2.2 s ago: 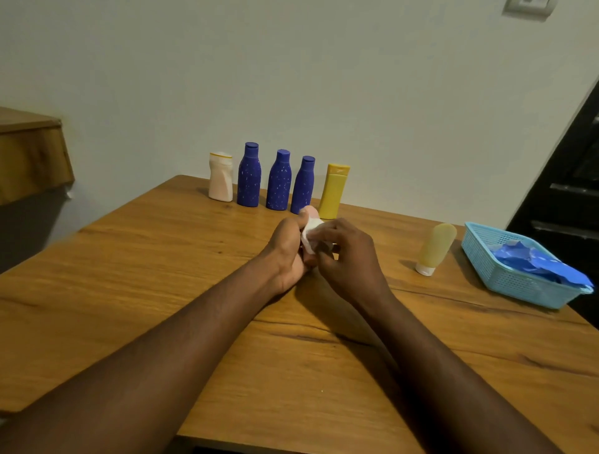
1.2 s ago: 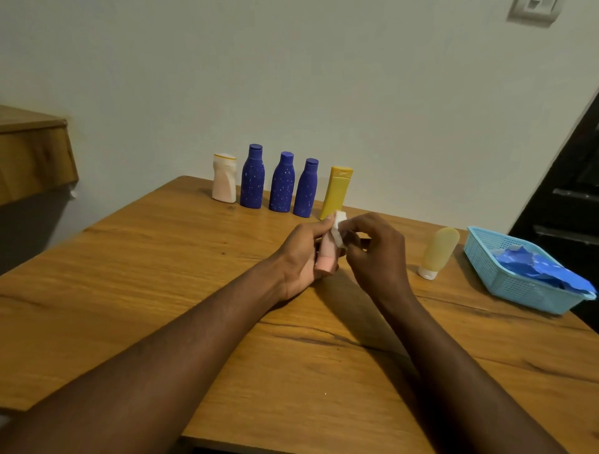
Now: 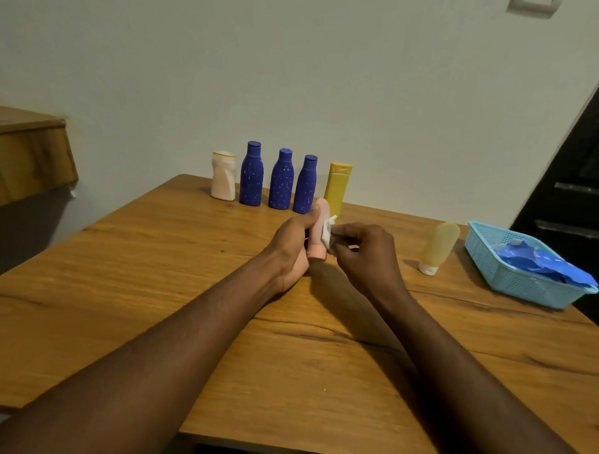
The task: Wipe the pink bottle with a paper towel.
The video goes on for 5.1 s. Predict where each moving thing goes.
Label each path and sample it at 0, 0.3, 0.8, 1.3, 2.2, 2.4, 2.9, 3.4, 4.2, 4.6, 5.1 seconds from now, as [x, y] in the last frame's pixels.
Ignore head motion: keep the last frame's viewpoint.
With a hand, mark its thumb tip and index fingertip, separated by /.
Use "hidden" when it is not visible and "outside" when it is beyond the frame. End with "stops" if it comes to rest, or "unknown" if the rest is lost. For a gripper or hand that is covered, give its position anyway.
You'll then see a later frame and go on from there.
pink squeeze bottle: [318, 229] [328, 235] [320, 230] [329, 232] [339, 245] [329, 243] [335, 249] [333, 242] [320, 232] [322, 231] [326, 233]
white paper towel: [328, 233] [337, 219] [327, 229] [343, 221] [352, 220] [343, 222] [344, 223] [339, 223] [324, 228] [336, 235] [341, 233]
left hand: [319, 210]/[324, 218] [330, 214]/[336, 218] [325, 210]/[331, 216] [340, 216]/[330, 211] [342, 233]/[339, 220] [334, 228]/[332, 215] [338, 225]/[343, 221] [340, 220]/[331, 211] [320, 209]/[318, 207] [315, 219]/[317, 210] [332, 230]/[326, 211]
right hand: [335, 240]/[328, 223] [342, 232]/[336, 219] [330, 242]/[324, 233] [351, 229]/[343, 221] [356, 230]/[352, 218] [345, 235]/[339, 225] [347, 232]/[342, 226] [342, 223]/[336, 214] [327, 236]/[322, 228] [342, 237]/[336, 226] [349, 241]/[342, 219]

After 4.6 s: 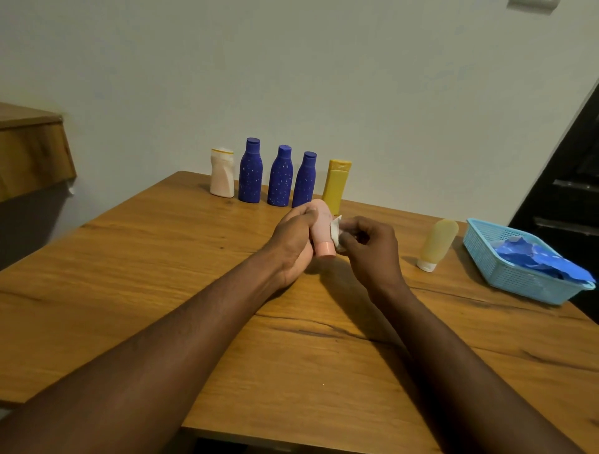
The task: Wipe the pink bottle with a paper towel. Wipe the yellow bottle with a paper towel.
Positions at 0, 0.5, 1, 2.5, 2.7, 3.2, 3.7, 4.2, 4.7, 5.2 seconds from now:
pink squeeze bottle: [321, 227] [325, 229] [335, 228] [409, 240] stops
bright yellow flat bottle: [334, 186] [334, 186] [334, 186] [334, 186] [334, 186] [334, 186] [334, 186] [335, 188] [342, 192] [325, 210]
white paper towel: [335, 231] [340, 229] [359, 242] [419, 272] [419, 272] [424, 268] [358, 214] [340, 217] [344, 211] [336, 207]
left hand: [314, 215]/[317, 206] [331, 226]/[326, 207] [341, 223]/[333, 197] [414, 238]/[407, 220] [412, 240]/[405, 221] [409, 245]/[401, 218] [345, 195]/[347, 174] [343, 167]/[343, 161] [348, 175]/[342, 175] [333, 192]/[333, 194]
right hand: [342, 234]/[335, 222] [349, 238]/[341, 215] [367, 249]/[355, 220] [414, 269]/[408, 256] [412, 268]/[410, 255] [418, 269]/[416, 249] [366, 215]/[358, 203] [338, 219]/[343, 213] [346, 211]/[347, 201] [335, 211]/[334, 200]

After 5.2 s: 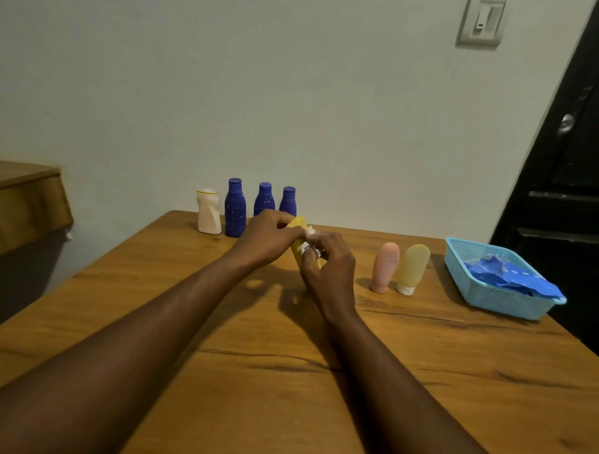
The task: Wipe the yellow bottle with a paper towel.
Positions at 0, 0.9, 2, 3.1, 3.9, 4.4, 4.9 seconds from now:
white paper towel: [308, 243] hidden [301, 242] [300, 239] [311, 226] [318, 232] [319, 238]
left hand: [304, 229]/[305, 231] [294, 254]/[291, 237] [301, 254]/[299, 236] [297, 253]/[297, 234] [294, 241]/[301, 249] [297, 245]/[303, 253] [297, 245]/[302, 252]
right hand: [307, 247]/[306, 237] [294, 246]/[286, 249] [296, 254]/[297, 230] [293, 233]/[276, 242] [319, 236]/[316, 226] [325, 236]/[320, 228] [325, 236]/[321, 230]

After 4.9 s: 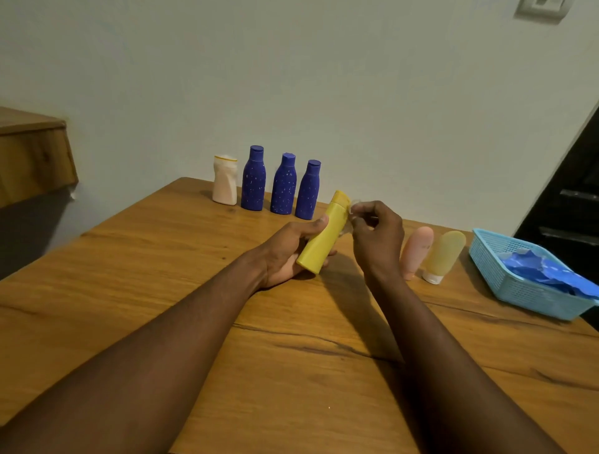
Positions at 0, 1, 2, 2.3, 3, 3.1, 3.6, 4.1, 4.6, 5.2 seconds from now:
bright yellow flat bottle: [325, 232] [329, 236] [327, 233] [325, 236] [326, 233] [325, 232] [310, 216] [319, 231] [317, 232] [304, 221]
white paper towel: [351, 214] [348, 202] [354, 203] [331, 196] [349, 201] [350, 205] [295, 251] [324, 213] [324, 223] [292, 245]
left hand: [328, 220]/[329, 228] [335, 227]/[332, 212] [333, 223]/[334, 208] [336, 226]/[336, 209] [332, 221]/[331, 207] [328, 218]/[330, 207] [303, 207]/[313, 207] [320, 217]/[327, 208] [319, 210]/[328, 214] [297, 204]/[304, 213]
right hand: [358, 213]/[354, 205] [358, 210]/[354, 201] [360, 215]/[356, 205] [341, 213]/[338, 199] [356, 216]/[350, 205] [357, 219]/[351, 207] [304, 249]/[295, 240] [329, 224]/[328, 213] [334, 223]/[326, 215] [301, 253]/[291, 244]

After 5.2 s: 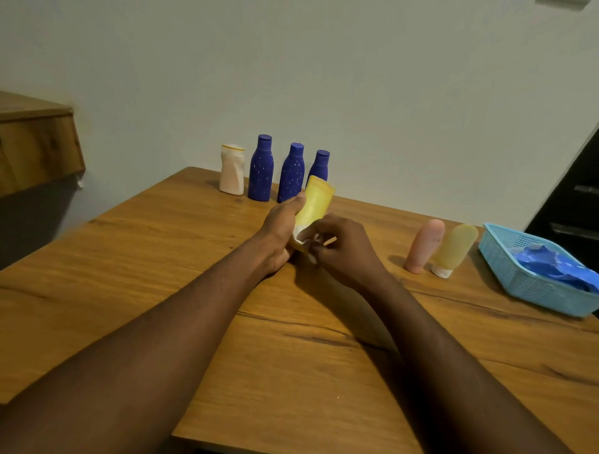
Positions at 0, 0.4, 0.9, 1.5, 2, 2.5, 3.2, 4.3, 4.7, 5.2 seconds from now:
bright yellow flat bottle: [312, 212] [328, 227] [318, 217] [321, 221] [327, 231] [299, 209] [292, 207] [289, 204] [289, 204] [314, 206]
white paper towel: [300, 236] [353, 197] [317, 219] [330, 216] [354, 201] [304, 229] [297, 236] [315, 221] [308, 226] [345, 201]
left hand: [305, 195]/[312, 204] [321, 207]/[322, 213] [322, 188]/[322, 201] [327, 191]/[334, 212] [336, 200]/[333, 215] [291, 184]/[296, 202] [284, 184]/[295, 202] [280, 185]/[293, 199] [281, 184]/[295, 198] [320, 184]/[314, 182]
right hand: [309, 244]/[299, 234] [360, 205]/[359, 195] [322, 222]/[314, 215] [332, 221]/[329, 217] [361, 198]/[358, 189] [309, 227]/[305, 221] [304, 241]/[299, 237] [313, 231]/[306, 223] [307, 234]/[301, 226] [353, 198]/[350, 183]

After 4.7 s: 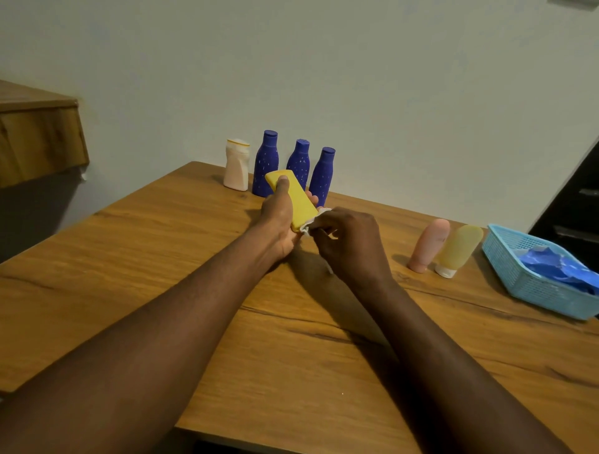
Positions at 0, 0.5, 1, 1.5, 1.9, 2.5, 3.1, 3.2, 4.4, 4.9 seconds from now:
bright yellow flat bottle: [294, 200] [320, 203] [345, 214] [346, 213] [343, 213] [346, 213] [347, 211] [347, 212] [340, 214] [343, 216]
white paper towel: [314, 222] [352, 198] [365, 183] [371, 186] [355, 184] [354, 233] [356, 235] [355, 236] [355, 217] [356, 220]
left hand: [287, 180]/[301, 195] [326, 180]/[320, 179] [354, 210]/[353, 192] [356, 210]/[351, 192] [348, 214]/[348, 190] [346, 218]/[348, 192] [347, 217]/[349, 193] [347, 215]/[349, 193] [346, 216]/[336, 191] [345, 214]/[341, 193]
right hand: [313, 231]/[306, 222] [359, 195]/[357, 180] [369, 197]/[368, 186] [382, 204]/[370, 197] [359, 205]/[356, 177] [359, 209]/[359, 169] [364, 201]/[363, 169] [365, 206]/[363, 173] [365, 212]/[364, 210] [360, 216]/[358, 215]

